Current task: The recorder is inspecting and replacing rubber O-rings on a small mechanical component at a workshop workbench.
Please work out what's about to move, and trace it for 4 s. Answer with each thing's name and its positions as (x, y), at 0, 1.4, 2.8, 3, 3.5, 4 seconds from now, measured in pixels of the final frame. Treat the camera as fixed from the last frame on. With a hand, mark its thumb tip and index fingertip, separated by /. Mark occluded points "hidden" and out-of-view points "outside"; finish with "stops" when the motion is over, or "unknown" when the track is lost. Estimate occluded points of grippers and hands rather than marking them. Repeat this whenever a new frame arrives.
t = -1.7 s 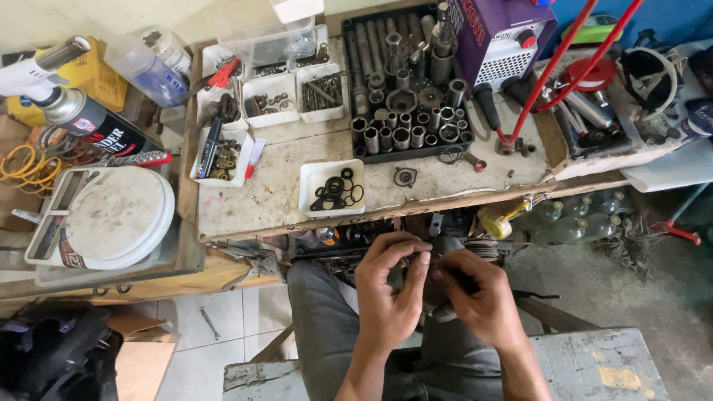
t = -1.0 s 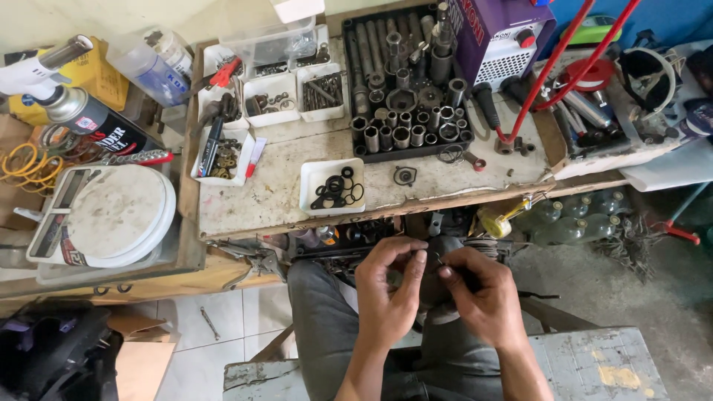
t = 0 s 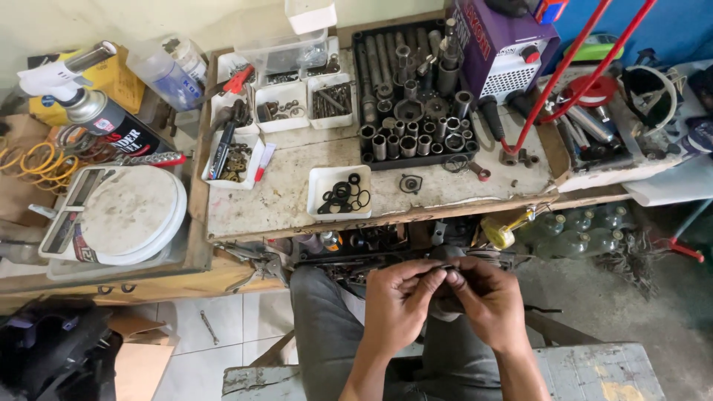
dark gray rag: (448, 299) (446, 311) (448, 316) (445, 316) (469, 297) (463, 298)
small dark round seal: (448, 267) hidden hidden (411, 186) stops
lobed metal ring plate: (411, 183) (411, 183) (431, 185) (424, 219) (432, 261) (428, 275)
left hand: (439, 277)/(441, 269) (375, 218)/(372, 208) (422, 201)/(428, 193) (417, 232)/(426, 223) (414, 267)/(427, 261) (425, 283)/(433, 273)
right hand: (452, 278)/(447, 267) (461, 298)/(450, 296) (462, 290)/(446, 289) (464, 289)/(452, 295) (501, 277)/(490, 268) (488, 282)/(481, 267)

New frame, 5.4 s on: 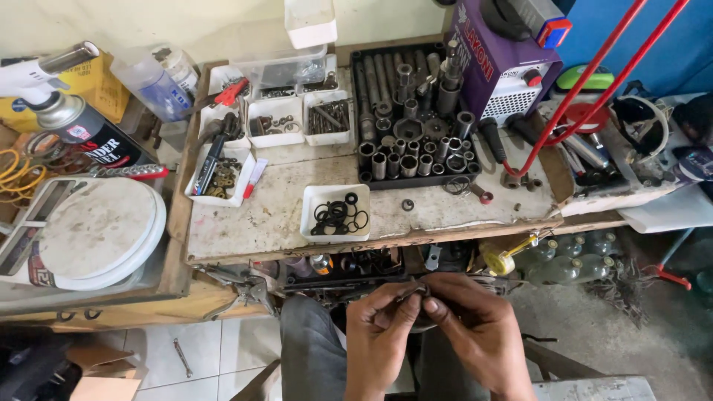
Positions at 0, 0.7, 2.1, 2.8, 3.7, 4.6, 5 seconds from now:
dark gray rag: (426, 314) (427, 317) (436, 336) (435, 319) (434, 323) (430, 329) (429, 327)
lobed metal ring plate: (414, 291) (426, 287) (426, 304) (416, 300) (422, 302) (418, 302) (424, 297)
left hand: (419, 300)/(424, 289) (412, 300)/(412, 286) (419, 327)/(425, 293) (414, 317)/(401, 278) (412, 317)/(402, 301) (418, 312)/(417, 298) (423, 311)/(422, 298)
right hand: (428, 306)/(422, 288) (441, 300)/(435, 288) (437, 321)/(433, 305) (445, 315)/(441, 299) (439, 310)/(437, 290) (432, 317)/(426, 303) (439, 309)/(435, 287)

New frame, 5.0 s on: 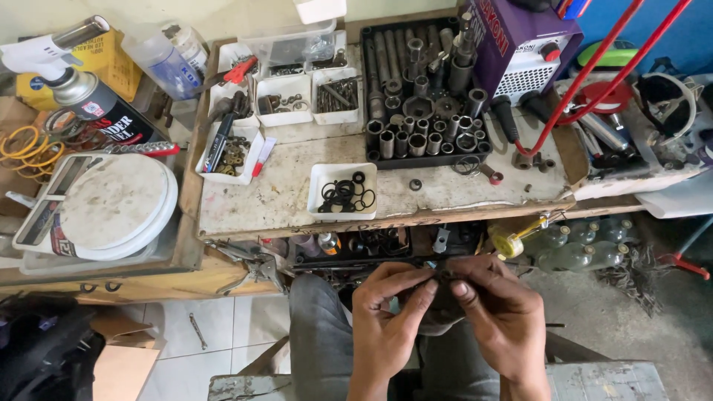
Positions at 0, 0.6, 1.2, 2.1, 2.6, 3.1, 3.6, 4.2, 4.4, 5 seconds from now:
dark gray rag: (442, 305) (437, 313) (448, 290) (440, 296) (430, 331) (442, 316) (437, 300) (451, 323) (444, 318) (452, 308)
left hand: (437, 289)/(436, 276) (433, 295)/(433, 283) (435, 293)/(432, 283) (428, 285)/(427, 275) (418, 282)/(417, 272) (434, 302)/(438, 293) (426, 297)/(427, 302) (438, 295)/(438, 287) (432, 295)/(431, 286) (442, 309)/(444, 298)
right hand: (453, 289)/(450, 267) (442, 295)/(435, 281) (465, 287)/(459, 272) (450, 286)/(440, 272) (441, 297)/(435, 280) (449, 291)/(446, 271) (443, 295)/(434, 271) (450, 297)/(451, 280) (442, 301)/(441, 282) (454, 298)/(447, 277)

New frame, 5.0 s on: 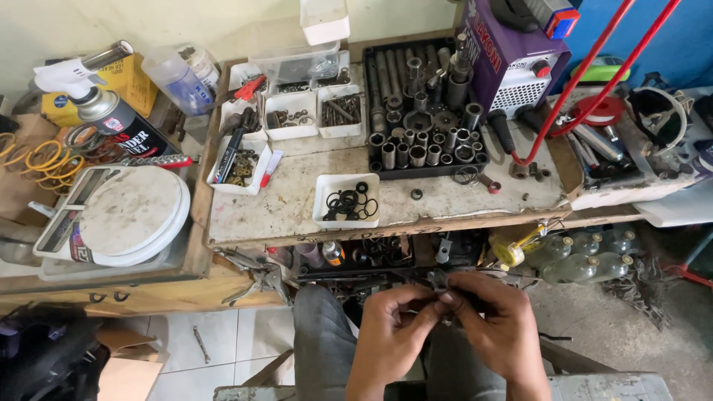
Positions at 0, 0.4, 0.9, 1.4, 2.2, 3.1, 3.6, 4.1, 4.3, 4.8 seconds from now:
dark gray rag: (450, 312) (448, 311) (476, 298) (523, 319) (494, 291) (476, 278) (472, 285) (479, 291) (494, 307) (489, 306)
large black O-ring: (465, 174) (465, 174) (465, 174) (477, 174) (442, 184) (441, 180) (443, 191) stops
thin metal ring: hidden hidden hidden hidden hidden hidden hidden (455, 241) (486, 249) (494, 254)
left hand: (440, 311)/(442, 302) (378, 249)/(371, 233) (403, 215)/(396, 200) (468, 179)/(461, 186) (450, 189)/(443, 190) (430, 188)/(431, 186) (430, 199)/(440, 177) (460, 241)/(458, 231) (485, 260)/(484, 252) (490, 256)/(490, 249)
right hand: (452, 303)/(445, 281) (464, 292)/(465, 274) (497, 285)/(500, 269) (530, 288)/(534, 266) (502, 256)/(503, 241) (475, 246)/(472, 232) (472, 258)/(469, 243) (500, 263)/(495, 253) (493, 264)/(491, 246) (499, 273)/(492, 259)

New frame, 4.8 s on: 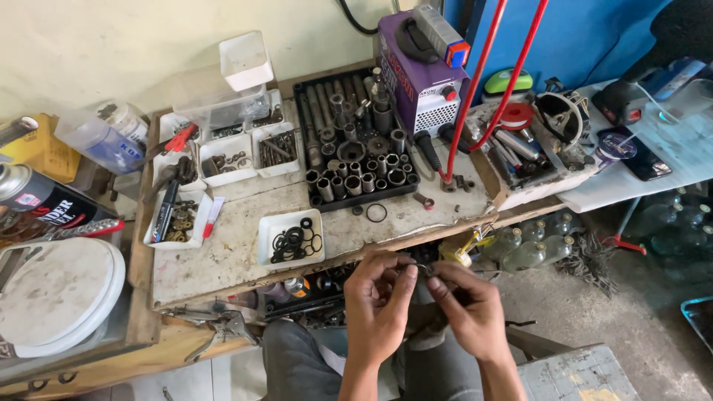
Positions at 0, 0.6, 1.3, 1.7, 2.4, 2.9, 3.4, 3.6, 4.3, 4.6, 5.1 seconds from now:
dark gray rag: (428, 319) (435, 319) (467, 309) (460, 312) (458, 313) (463, 315) (452, 311) (450, 308) (441, 309) (436, 310) (437, 314)
thin metal ring: (422, 268) (428, 279) (426, 291) (425, 298) (421, 297) (425, 298) (420, 295) (417, 294) (409, 290) (406, 291) (401, 293)
left hand: (416, 274)/(415, 267) (421, 291)/(424, 278) (420, 297)/(420, 287) (416, 305)/(419, 291) (409, 298)/(410, 288) (415, 311)/(417, 296) (416, 305)/(413, 284) (415, 301)/(411, 292) (412, 300)/(405, 294) (402, 305)/(403, 284) (398, 302)/(391, 286)
right hand: (432, 285)/(424, 272) (437, 293)/(436, 276) (436, 307)/(434, 300) (435, 314)/(434, 300) (430, 312)/(432, 298) (437, 315)/(437, 298) (431, 312)/(432, 290) (428, 309)/(432, 287) (418, 308)/(421, 287) (419, 311)/(420, 288) (414, 312)/(416, 289)

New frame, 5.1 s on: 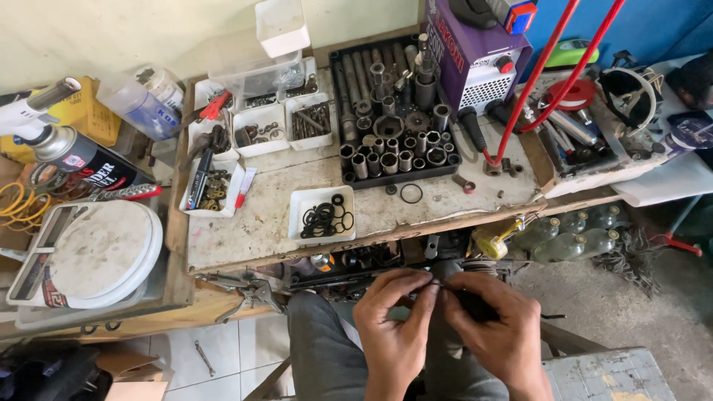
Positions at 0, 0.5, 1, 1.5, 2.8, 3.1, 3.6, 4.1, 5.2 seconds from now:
dark gray rag: (475, 307) (483, 311) (481, 312) (475, 313) (459, 311) (460, 307) (441, 322) (457, 311) (443, 317)
thin metal ring: (437, 283) (447, 285) (442, 287) (436, 288) (422, 286) (421, 285) (420, 284) (421, 288) (433, 284)
left hand: (434, 291)/(428, 275) (443, 298)/(438, 286) (440, 296)/(441, 285) (431, 295)/(424, 281) (420, 298)/(415, 288) (420, 293)/(419, 282) (416, 293)/(411, 290) (417, 296)/(412, 298) (431, 304)/(426, 286)
right hand: (449, 303)/(453, 280) (457, 310)/(461, 285) (456, 310)/(459, 287) (449, 311)/(453, 287) (437, 310)/(435, 283) (438, 302)/(439, 278) (431, 302)/(425, 281) (429, 304)/(424, 289) (443, 294)/(436, 276)

